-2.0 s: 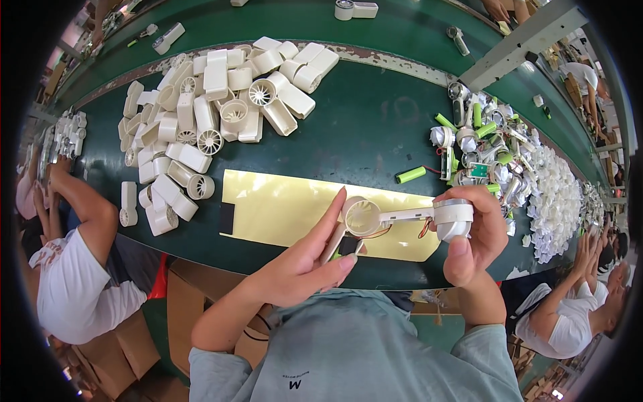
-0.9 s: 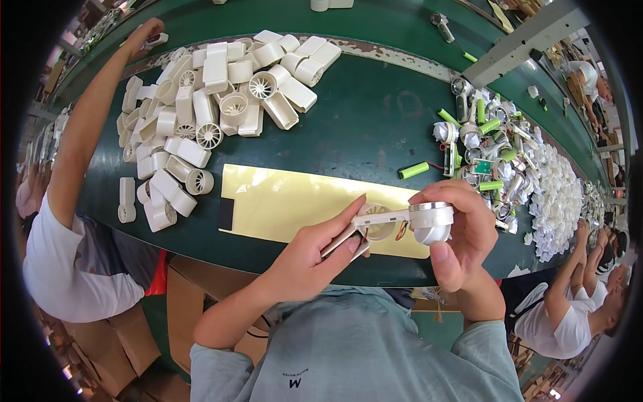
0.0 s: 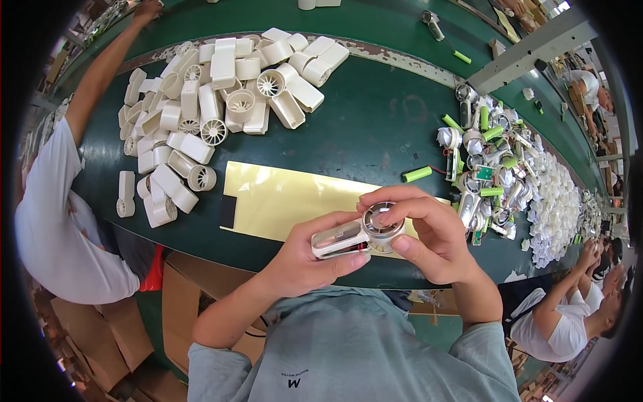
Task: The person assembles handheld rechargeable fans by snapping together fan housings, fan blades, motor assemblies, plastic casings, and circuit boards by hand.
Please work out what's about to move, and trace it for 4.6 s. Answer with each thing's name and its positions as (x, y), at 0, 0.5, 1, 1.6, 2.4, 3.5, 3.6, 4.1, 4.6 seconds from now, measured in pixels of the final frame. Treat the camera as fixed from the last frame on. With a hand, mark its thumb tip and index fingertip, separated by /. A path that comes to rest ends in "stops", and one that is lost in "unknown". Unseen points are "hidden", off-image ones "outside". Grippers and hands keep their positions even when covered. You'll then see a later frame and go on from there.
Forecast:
white plastic fan housing: (354, 246) (364, 247) (370, 240) (467, 215) (454, 224) (463, 243) (465, 243) (419, 172) outside
fan motor assembly with wired green battery: (360, 232) (359, 229) (360, 224) (380, 243) hidden hidden hidden (379, 202) hidden
left hand: (368, 257)/(373, 227) (359, 250)/(359, 227) (358, 245)/(356, 214) (383, 254)/(371, 211) (387, 260)/(380, 222) (396, 262)/(397, 226) (393, 261)/(396, 228) (362, 214)/(349, 174) (283, 186)/(275, 152)
right hand: (390, 245)/(381, 219) (396, 248)/(377, 225) (396, 243)/(374, 224) (396, 193)/(385, 203) (415, 201)/(394, 214) (441, 225)/(413, 221) (441, 225)/(412, 223) (380, 205)/(377, 163) (398, 38)/(405, 29)

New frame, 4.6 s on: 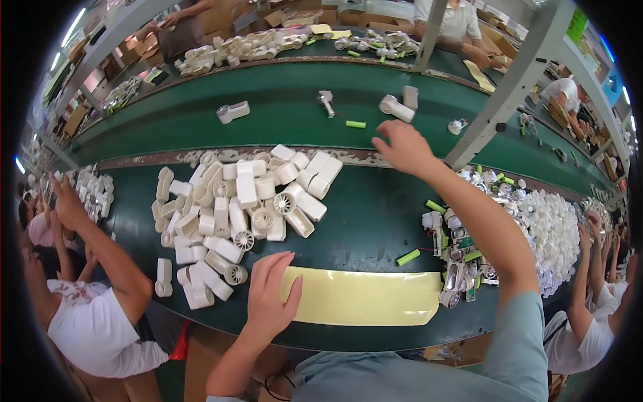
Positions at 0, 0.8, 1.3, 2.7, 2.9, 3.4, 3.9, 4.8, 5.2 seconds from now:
white plastic fan housing: (293, 215) (317, 236) (336, 280) (345, 315) (354, 313) (342, 304) (217, 296) (272, 277) (273, 273)
fan motor assembly with wired green battery: (327, 103) (324, 105) (412, 211) (352, 296) (384, 286) (381, 287) (186, 283) (233, 270) (234, 271)
yellow backing sheet: (352, 298) (352, 298) (352, 298) (352, 298) (352, 298) (352, 298) (352, 298) (334, 279) (330, 282)
left hand: (301, 281)/(293, 257) (326, 266)/(327, 250) (343, 290)/(335, 267) (313, 288)/(361, 290) (339, 293)/(363, 282) (342, 309)/(343, 272) (217, 305)/(217, 254) (272, 281)/(280, 264) (274, 274)/(285, 273)
right hand: (379, 141)/(384, 129) (343, 135)/(344, 126) (372, 242)/(373, 226) (385, 289)/(368, 270) (405, 276)/(394, 255) (405, 277)/(394, 255) (292, 306)/(289, 293) (272, 325)/(261, 309) (271, 327)/(262, 309)

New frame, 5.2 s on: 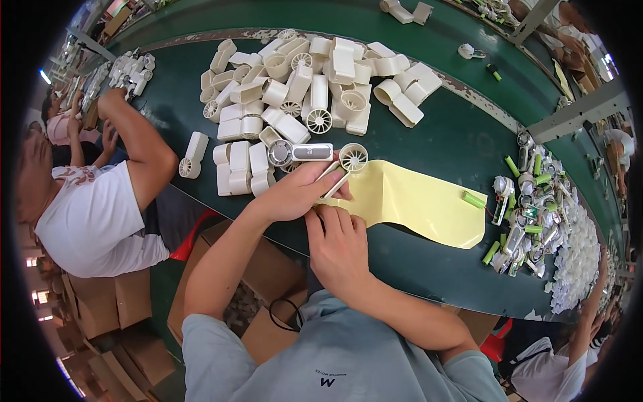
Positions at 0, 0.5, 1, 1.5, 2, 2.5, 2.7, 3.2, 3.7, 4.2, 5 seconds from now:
white plastic fan housing: (342, 170) (343, 170) (334, 164) (442, 221) (426, 225) (428, 234) (421, 228) (419, 218) (416, 228) (417, 212) (427, 215)
fan motor assembly with wired green battery: (299, 153) (300, 153) (309, 152) (426, 196) (407, 193) (405, 198) (399, 192) (401, 187) (388, 195) (384, 185) (400, 181)
black foam pad: hidden hidden (449, 284) (489, 248) (471, 237) (467, 233) (463, 236) (468, 236) (466, 229) (476, 227) (478, 243)
left hand: (343, 171)/(351, 175) (345, 171)/(355, 169) (330, 176)/(345, 140) (458, 256)/(452, 226) (445, 249)/(443, 226) (436, 252)/(437, 225) (432, 248)/(427, 222) (440, 239)/(437, 221) (437, 246)/(431, 215) (435, 226)/(423, 207) (435, 228)/(428, 206)
right hand: (317, 235)/(314, 210) (305, 252)/(302, 230) (446, 290)/(447, 266) (468, 260)/(483, 229) (451, 252)/(466, 226) (449, 246)/(461, 222) (447, 252)/(459, 224) (457, 248)/(464, 225) (458, 238)/(466, 221) (468, 238)/(475, 230) (476, 251)/(483, 236)

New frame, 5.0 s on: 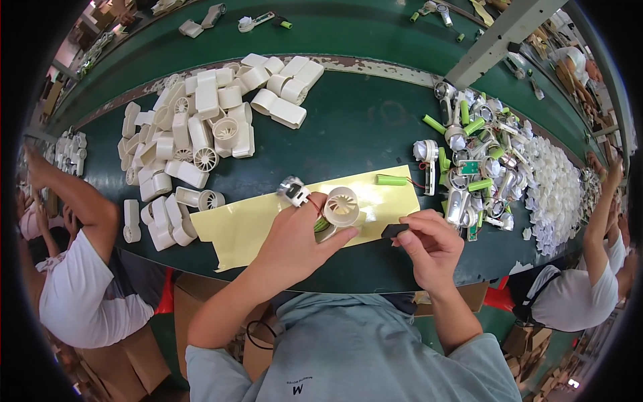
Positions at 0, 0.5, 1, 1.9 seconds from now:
white plastic fan housing: (335, 215) (343, 226) (326, 229) (338, 238)
fan motor assembly with wired green battery: (293, 191) (319, 194) (321, 194) (323, 211)
black foam pad: (394, 231) (362, 243) (324, 239) hidden
left hand: (346, 226)/(334, 205) (322, 245)/(336, 212) (312, 247)/(335, 210) (323, 244)/(341, 220)
right hand: (403, 236)/(406, 218) (382, 237)/(375, 227) (346, 238)/(334, 226) (384, 190)/(360, 160)

